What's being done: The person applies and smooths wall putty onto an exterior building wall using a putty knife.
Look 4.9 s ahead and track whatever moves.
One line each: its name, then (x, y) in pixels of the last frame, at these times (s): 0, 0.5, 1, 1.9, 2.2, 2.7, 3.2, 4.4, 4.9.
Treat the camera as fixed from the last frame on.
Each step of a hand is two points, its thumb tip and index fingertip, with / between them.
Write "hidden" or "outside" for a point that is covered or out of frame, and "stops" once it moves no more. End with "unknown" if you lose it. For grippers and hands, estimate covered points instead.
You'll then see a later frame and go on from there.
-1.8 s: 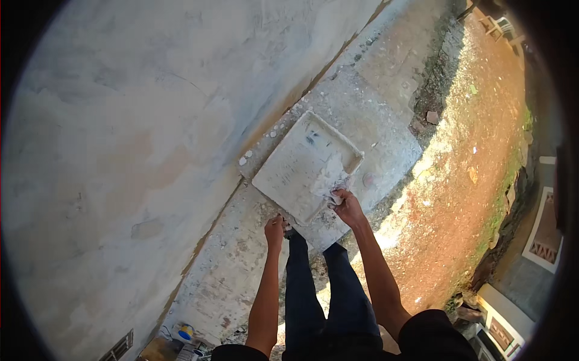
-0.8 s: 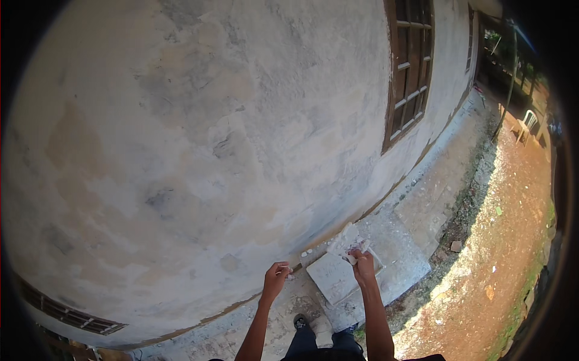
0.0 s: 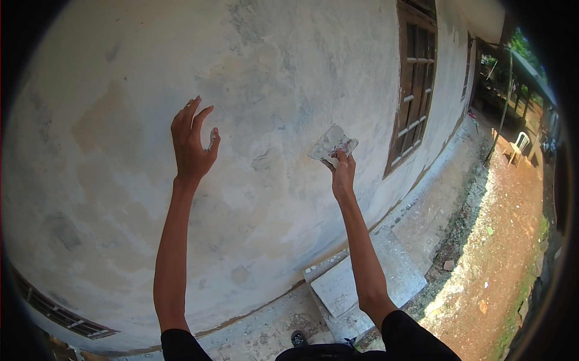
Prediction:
wide putty knife: (333, 145) (317, 103) (322, 134) (301, 152) (323, 105) (336, 85) (293, 171) (286, 171) (321, 70)
right hand: (338, 150)/(333, 146) (310, 126)/(317, 108) (324, 156)/(328, 136) (313, 161)/(310, 153) (335, 101)/(335, 97) (347, 101)/(344, 88) (311, 182)/(302, 166) (296, 188)/(291, 173) (333, 64)/(332, 56)

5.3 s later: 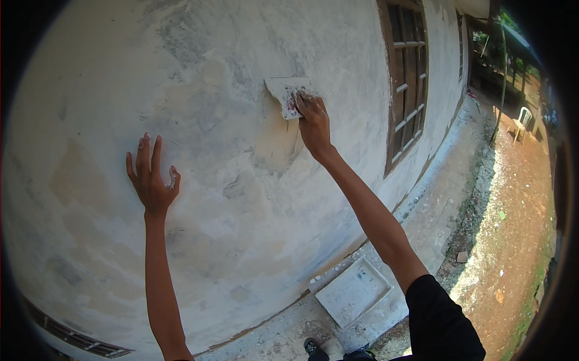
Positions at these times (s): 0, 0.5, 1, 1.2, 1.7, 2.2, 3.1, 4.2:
wide putty knife: (289, 95) (289, 182) (333, 111) (324, 56) (271, 30) (275, 74) (283, 99) (265, 13)
right hand: (302, 113)/(296, 96) (308, 189)/(302, 178) (349, 111)/(336, 115) (330, 69)/(329, 64) (279, 49)/(271, 31) (292, 96)/(282, 78) (297, 114)/(281, 98) (288, 20)/(276, 10)

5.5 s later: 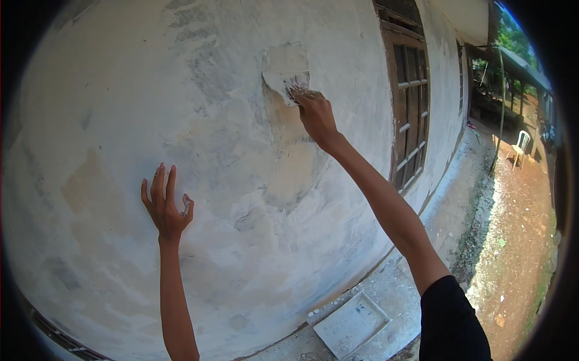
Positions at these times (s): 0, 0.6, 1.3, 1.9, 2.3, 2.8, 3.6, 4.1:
wide putty knife: (287, 87) (278, 50) (295, 205) (278, 57) (304, 221) (301, 38) (286, 172) (271, 80)
right hand: (302, 101)/(292, 91) (296, 42)/(288, 37) (314, 213)/(302, 207) (300, 69)/(288, 56) (317, 235)/(307, 227) (320, 48)/(312, 38) (298, 164)/(291, 160) (288, 89)/(280, 79)

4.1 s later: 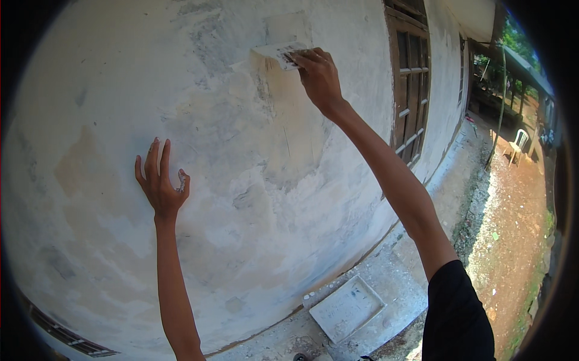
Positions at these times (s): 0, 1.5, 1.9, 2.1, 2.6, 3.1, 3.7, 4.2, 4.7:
wide putty knife: (282, 54) (316, 204) (290, 57) (290, 11) (296, 224) outside (311, 224) (296, 26) (301, 38)
right hand: (299, 65)/(292, 54) (329, 210)/(321, 205) (301, 50)/(297, 43) (303, 23)/(300, 15) (311, 219)/(305, 214) (323, 1)/outside (326, 220)/(317, 217) (297, 20)/(301, 8) (309, 54)/(302, 41)

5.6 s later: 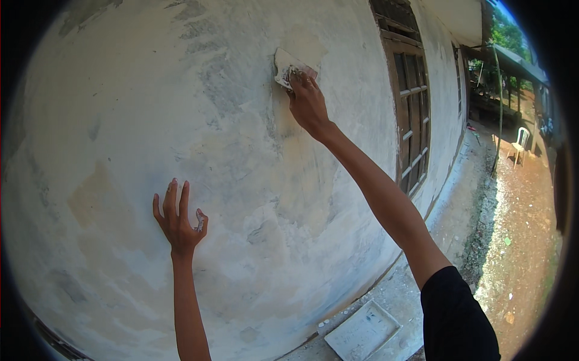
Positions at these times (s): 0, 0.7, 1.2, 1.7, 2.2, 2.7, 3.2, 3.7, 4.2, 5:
wide putty knife: (292, 69) (287, 70) (314, 127) (306, 97) (318, 163) (311, 180) (344, 128) (303, 258) (315, 89) (316, 148)
right hand: (290, 90)/(292, 75) (303, 89)/(293, 77) (328, 116)/(322, 109) (323, 116)/(315, 104) (332, 154)/(326, 150) (321, 201)/(316, 189) (347, 153)/(347, 141) (318, 257)/(311, 250) (330, 105)/(323, 95) (333, 140)/(325, 135)

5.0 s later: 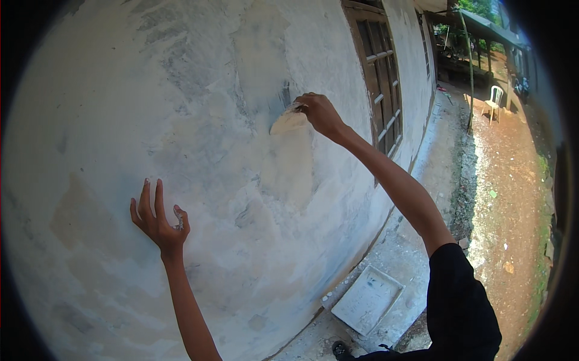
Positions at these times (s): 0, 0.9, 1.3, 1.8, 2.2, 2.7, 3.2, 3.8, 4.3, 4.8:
wide putty knife: (289, 121) (288, 121) (292, 95) (343, 80) (297, 164) (299, 43) (301, 212) (278, 52) (289, 228) (245, 16)
right hand: (305, 110)/(296, 106) (305, 135)/(298, 131) (298, 105)/(303, 109) (343, 92)/(343, 88) (314, 172)/(304, 165) (316, 46)/(309, 40) (315, 215)/(307, 210) (297, 65)/(291, 57) (307, 220)/(298, 220) (263, 30)/(259, 22)

